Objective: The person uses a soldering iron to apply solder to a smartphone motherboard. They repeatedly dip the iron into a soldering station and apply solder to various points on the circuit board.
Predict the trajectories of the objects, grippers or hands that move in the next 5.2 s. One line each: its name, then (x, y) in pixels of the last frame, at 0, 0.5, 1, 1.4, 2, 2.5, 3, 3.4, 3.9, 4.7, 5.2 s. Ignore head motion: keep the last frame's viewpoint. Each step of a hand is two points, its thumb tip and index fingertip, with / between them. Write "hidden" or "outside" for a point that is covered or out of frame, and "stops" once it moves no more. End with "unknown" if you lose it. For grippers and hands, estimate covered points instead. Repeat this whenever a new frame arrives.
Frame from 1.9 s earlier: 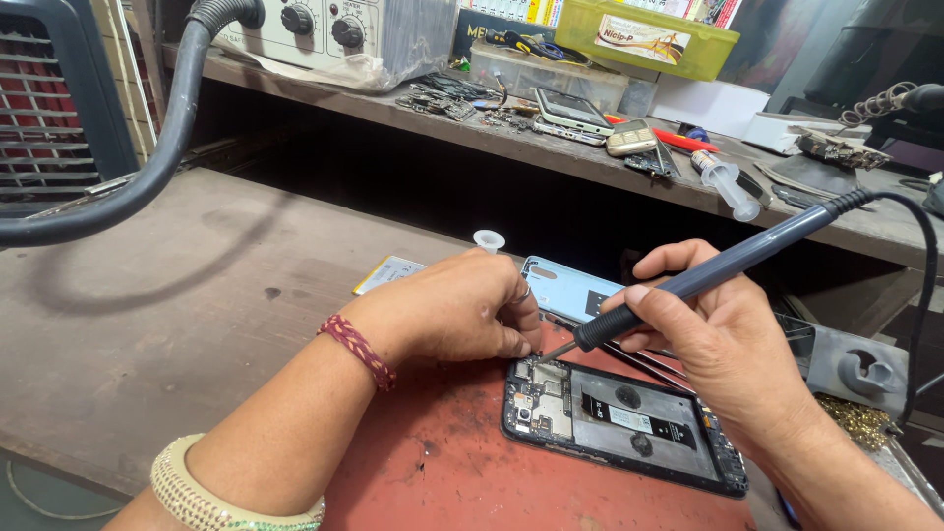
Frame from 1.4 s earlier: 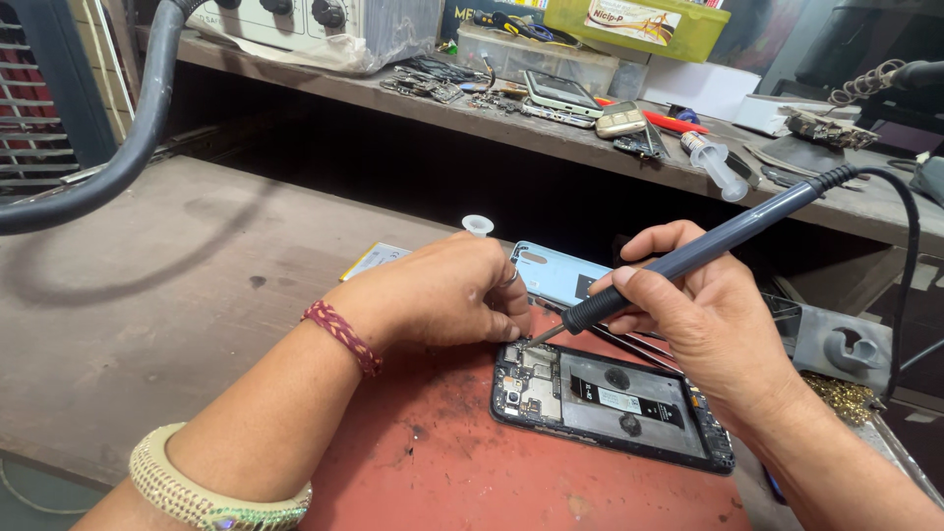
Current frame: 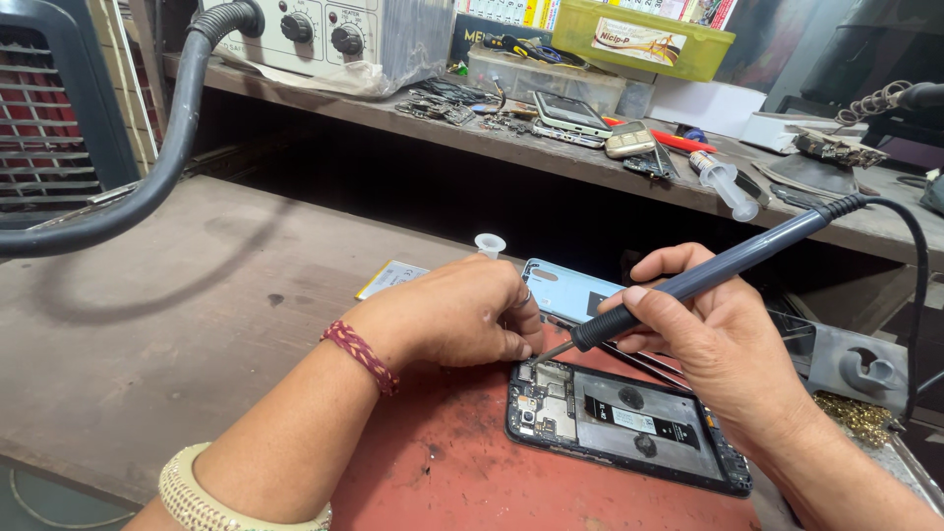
left hand: (520, 353)/(529, 346) (526, 352)/(528, 347) (514, 366)/(527, 353) (516, 369)/(527, 355) (515, 367)/(526, 359) (514, 366)/(526, 358) (516, 367)/(530, 356) (514, 366)/(530, 356) (528, 373)/(527, 362) (527, 381)/(527, 366) (523, 381)/(526, 364)

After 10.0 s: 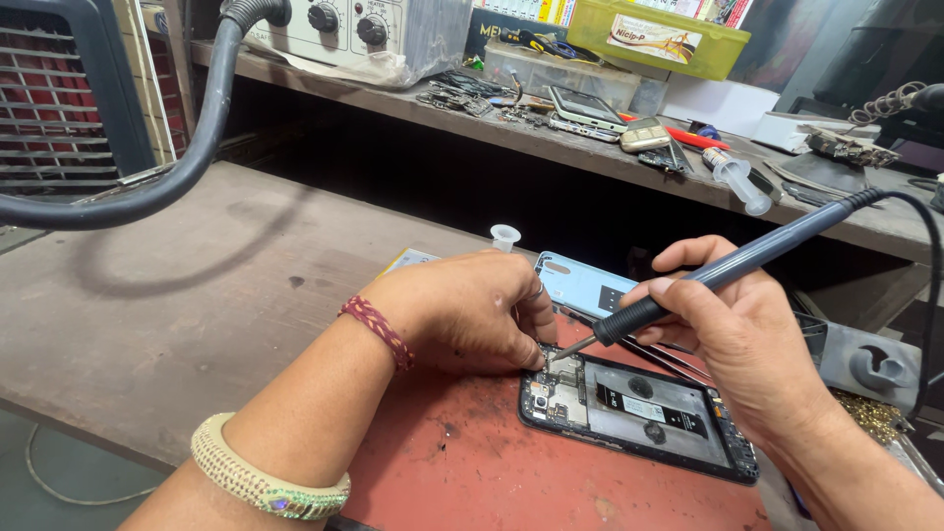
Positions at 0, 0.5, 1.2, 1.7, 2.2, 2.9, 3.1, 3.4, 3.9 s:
grey-blue soldering iron: (724, 270) (723, 270) (716, 272) (728, 268) (733, 267) (749, 268) (814, 251) outside outside
left hand: (530, 367)/(540, 353) (531, 365)/(541, 353) (531, 367)/(539, 354) (527, 366)/(537, 352) (528, 337)/(538, 324) (548, 316)/(559, 306) (563, 314)/(576, 302) (635, 330)/(641, 311) (797, 393)/(802, 373)
right hand: (661, 282)/(661, 266) (659, 283)/(662, 266) (652, 285)/(655, 271) (666, 278)/(667, 264) (673, 279)/(669, 263) (688, 274)/(688, 254) (742, 264)/(740, 247) (932, 305)/(922, 287) outside

